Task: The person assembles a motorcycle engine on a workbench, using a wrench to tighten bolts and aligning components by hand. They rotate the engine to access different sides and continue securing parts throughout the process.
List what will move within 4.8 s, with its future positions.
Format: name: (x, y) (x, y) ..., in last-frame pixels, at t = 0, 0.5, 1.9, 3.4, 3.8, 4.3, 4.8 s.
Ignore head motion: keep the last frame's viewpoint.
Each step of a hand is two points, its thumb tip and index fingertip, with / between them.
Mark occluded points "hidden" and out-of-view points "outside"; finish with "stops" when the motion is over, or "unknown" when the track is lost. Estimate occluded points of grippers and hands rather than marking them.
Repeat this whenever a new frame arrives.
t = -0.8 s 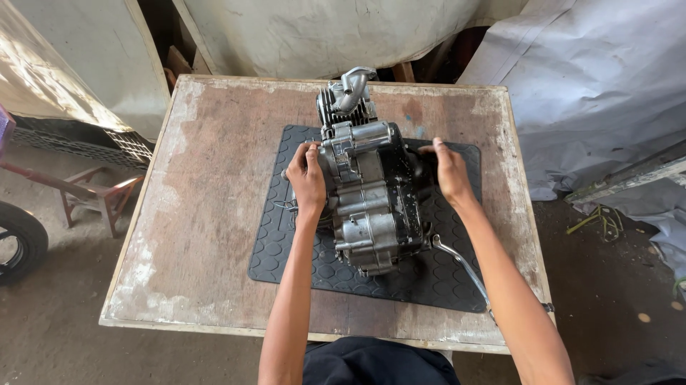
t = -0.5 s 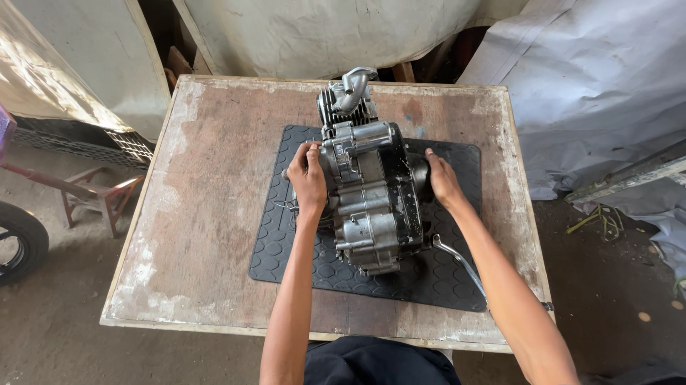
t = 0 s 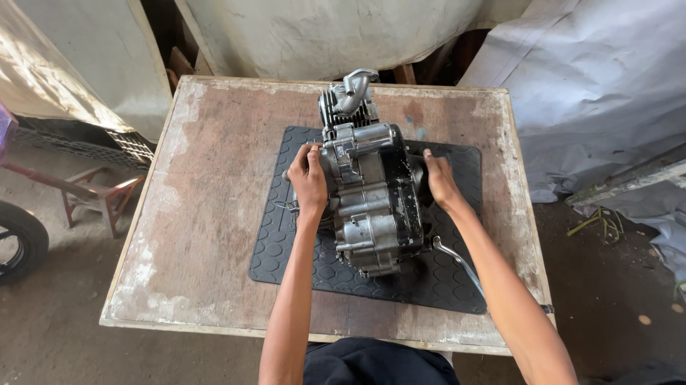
small dark piece of sandpaper: (424, 167) hidden (430, 151) (431, 154) (420, 157) (416, 141) (427, 145)
right hand: (427, 153)/(426, 164) (436, 137)/(430, 145) (436, 141)/(418, 147) (425, 153)/(425, 151) (425, 152)/(417, 155) (433, 148)/(420, 150) (437, 148)/(429, 142)

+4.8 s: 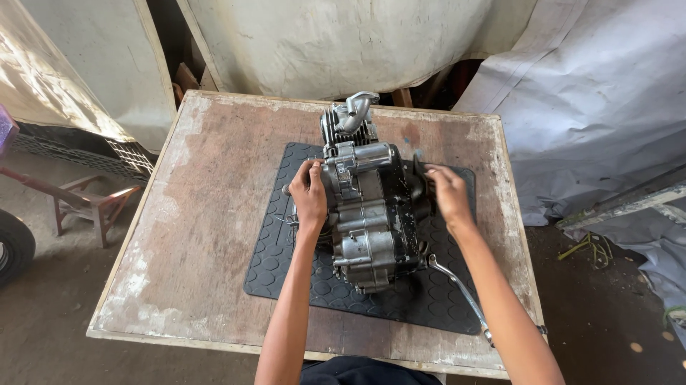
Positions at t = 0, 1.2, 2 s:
right hand: (430, 174)/(423, 168) (412, 181)/(409, 183) (410, 184)/(422, 181)

